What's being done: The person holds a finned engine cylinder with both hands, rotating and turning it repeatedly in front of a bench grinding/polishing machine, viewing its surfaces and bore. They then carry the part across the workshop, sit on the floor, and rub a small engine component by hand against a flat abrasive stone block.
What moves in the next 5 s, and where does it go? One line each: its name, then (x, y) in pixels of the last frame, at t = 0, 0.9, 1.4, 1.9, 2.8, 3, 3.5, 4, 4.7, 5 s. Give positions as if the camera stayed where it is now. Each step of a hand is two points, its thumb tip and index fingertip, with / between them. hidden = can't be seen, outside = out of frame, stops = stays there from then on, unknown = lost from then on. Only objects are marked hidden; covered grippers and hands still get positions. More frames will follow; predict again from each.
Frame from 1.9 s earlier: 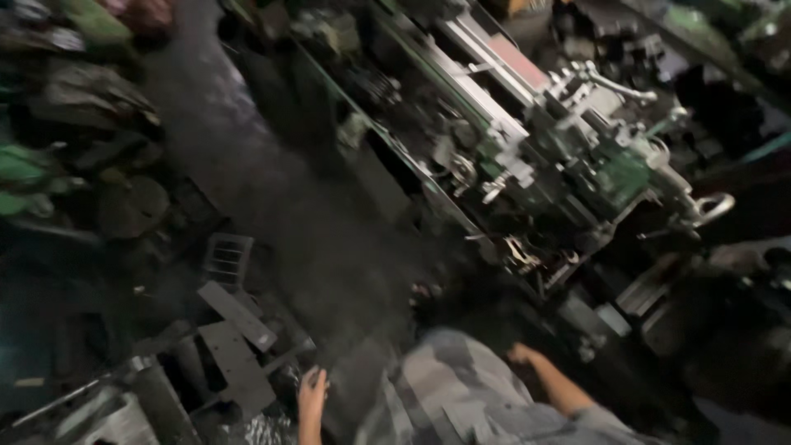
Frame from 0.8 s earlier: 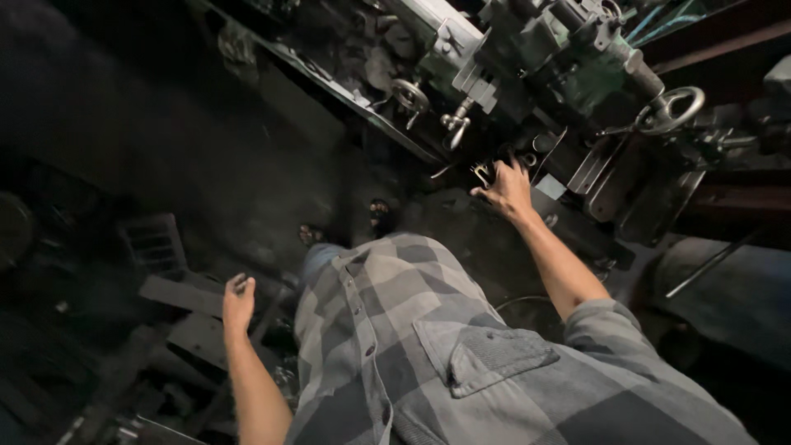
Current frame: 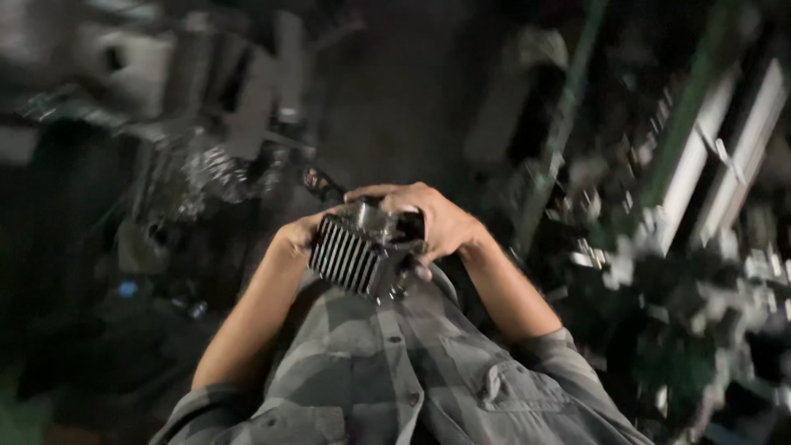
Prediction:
finned metal engine cylinder: (365, 251) (201, 205) (178, 151) (186, 143) (185, 158) (193, 163) (189, 155) (184, 150) (189, 200) (195, 204)
left hand: (310, 236)/(363, 213) (153, 208)/(177, 182) (109, 144)/(150, 132) (129, 142)/(168, 125) (139, 153)/(182, 136) (146, 155)/(194, 144) (154, 145)/(206, 133) (151, 138)/(208, 124) (112, 189)/(177, 167) (136, 204)/(156, 164)
right hand: (416, 274)/(385, 225) (170, 218)/(182, 162) (149, 140)/(167, 125) (129, 133)/(151, 110) (123, 149)/(147, 118) (135, 156)/(167, 129) (119, 160)/(150, 111) (108, 159)/(144, 108) (114, 140)/(153, 124) (151, 148)/(142, 146)

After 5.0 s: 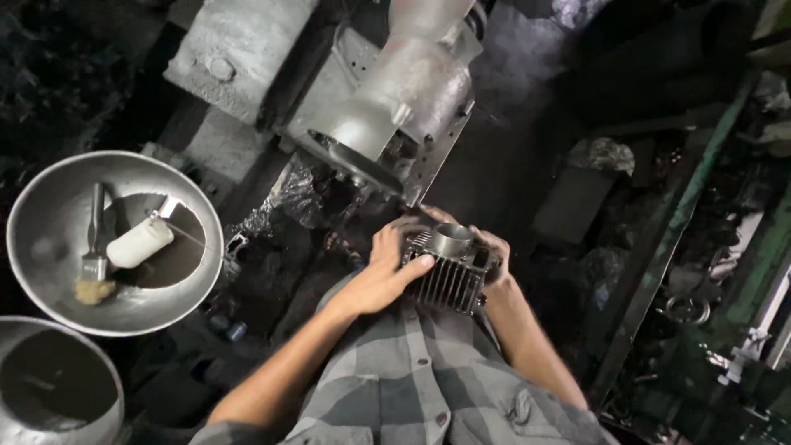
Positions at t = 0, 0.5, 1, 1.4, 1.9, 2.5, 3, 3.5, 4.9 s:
finned metal engine cylinder: (447, 268) (419, 226) (421, 217) (411, 223) (414, 217) (404, 219) (398, 210) (382, 217) (424, 216)
left hand: (429, 268)/(419, 226) (415, 223)/(393, 201) (404, 215)/(398, 187) (389, 216)/(391, 194) (386, 212)/(403, 186) (376, 215)/(394, 191) (370, 195)/(405, 185) (353, 202)/(383, 194) (380, 200)/(420, 197)
right hand: (477, 227)/(429, 213) (460, 189)/(422, 195) (439, 194)/(424, 179) (423, 198)/(409, 186) (421, 206)/(432, 172) (404, 217)/(417, 172) (402, 203)/(438, 153) (389, 204)/(410, 172) (445, 178)/(426, 179)

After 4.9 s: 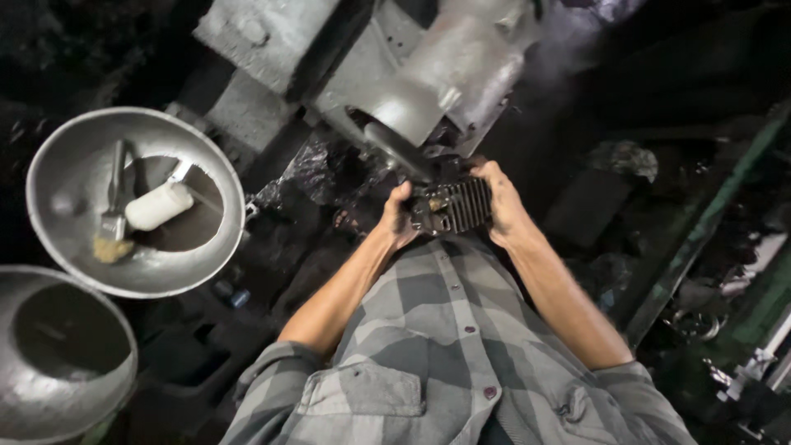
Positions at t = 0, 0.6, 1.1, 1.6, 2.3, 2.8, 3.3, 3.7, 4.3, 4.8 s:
finned metal engine cylinder: (450, 204) (438, 208) (425, 205) (420, 259) (440, 211) (433, 210) (426, 213) (423, 204) (433, 208) (426, 197)
left hand: (406, 184)/(446, 184) (398, 186)/(443, 186) (383, 170)/(435, 176) (377, 253)/(398, 215) (428, 208)/(431, 193) (412, 202)/(423, 183) (401, 201)/(427, 191) (396, 190)/(429, 185) (405, 189)/(437, 184) (391, 181)/(431, 170)
right hand: (477, 168)/(457, 167) (472, 178)/(454, 181) (456, 172)/(444, 176) (435, 208)/(400, 197) (471, 179)/(451, 181) (471, 171)/(451, 172) (464, 180)/(450, 180) (459, 176)/(446, 174) (463, 186)/(461, 181) (417, 200)/(441, 173)

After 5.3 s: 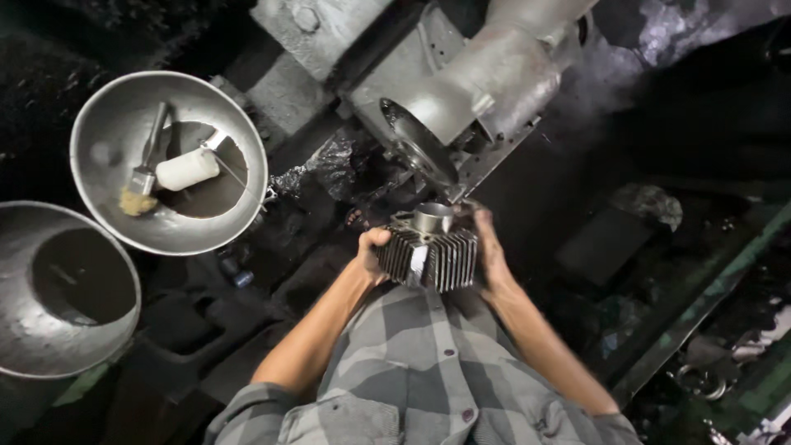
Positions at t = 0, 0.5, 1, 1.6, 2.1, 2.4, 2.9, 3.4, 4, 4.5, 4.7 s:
finned metal engine cylinder: (429, 251) (458, 245) (463, 216) (453, 212) (462, 215) (456, 209) (453, 215) (449, 205) (454, 268) (476, 245) (462, 235)
left hand: (389, 236)/(430, 223) (450, 240)/(439, 218) (452, 218)/(453, 189) (437, 207)/(445, 181) (431, 208)/(468, 198) (430, 199)/(473, 191) (429, 202)/(467, 197) (425, 195)/(471, 182) (424, 276)/(457, 225) (475, 268)/(444, 218) (466, 235)/(441, 205)
right hand: (480, 213)/(452, 208) (501, 212)/(460, 204) (489, 212)/(474, 180) (469, 210)/(473, 171) (459, 219)/(492, 185) (448, 209)/(491, 178) (449, 213)/(485, 186) (437, 203)/(475, 175) (489, 216)/(445, 209) (508, 226)/(477, 212) (507, 210)/(477, 200)

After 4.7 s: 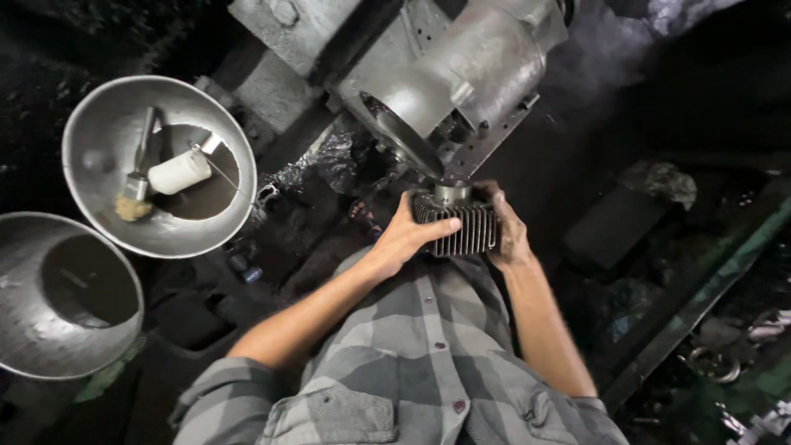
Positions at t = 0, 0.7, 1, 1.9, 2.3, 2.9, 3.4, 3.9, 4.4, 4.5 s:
finned metal engine cylinder: (455, 222) (467, 209) (451, 202) (451, 196) (424, 200) (454, 252) (451, 214) (446, 204) (432, 204) (426, 208)
left hand: (457, 223)/(433, 193) (447, 200)/(452, 173) (431, 191)/(443, 174) (425, 180)/(471, 175) (400, 185)/(441, 179) (430, 248)/(439, 206) (447, 201)/(433, 178) (424, 191)/(449, 174) (408, 193)/(428, 174) (411, 207)/(415, 173)
right hand: (499, 195)/(470, 187) (473, 196)/(497, 177) (455, 186)/(476, 166) (436, 201)/(485, 171) (412, 206)/(454, 160) (490, 214)/(441, 200) (481, 189)/(464, 177) (478, 182)/(468, 177) (460, 174)/(449, 166) (453, 184)/(444, 172)

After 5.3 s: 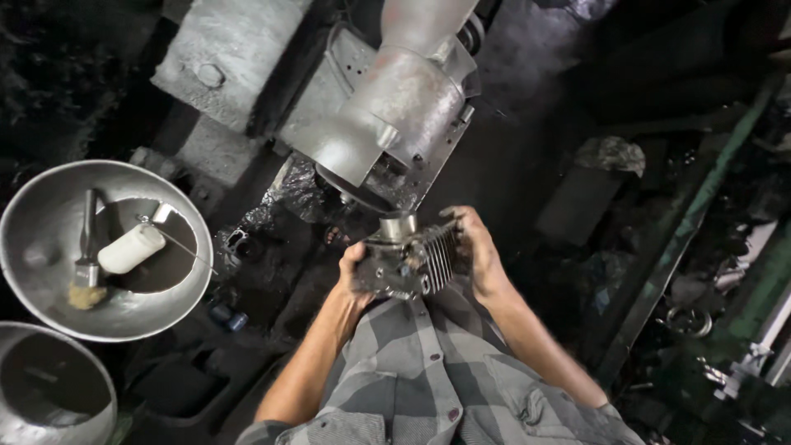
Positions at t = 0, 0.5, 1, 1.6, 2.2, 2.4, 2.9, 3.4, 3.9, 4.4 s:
finned metal engine cylinder: (410, 258) (409, 257) (391, 247) (427, 263) (398, 249) (407, 256) (448, 271) (396, 245) (445, 280) (402, 249)
left hand: (364, 243)/(406, 228) (425, 299)/(370, 232) (370, 255)/(383, 228) (406, 281)/(369, 234) (387, 251)/(363, 221) (373, 249)/(401, 233) (431, 284)/(403, 235) (389, 250)/(371, 227) (409, 287)/(429, 242) (414, 266)/(372, 232)
right hand: (461, 218)/(439, 213) (433, 225)/(402, 218) (424, 210)/(409, 214) (461, 233)/(422, 227) (418, 215)/(399, 213) (443, 236)/(428, 221) (474, 221)/(431, 227) (418, 197)/(396, 207) (499, 229)/(456, 231) (422, 217)/(400, 215)

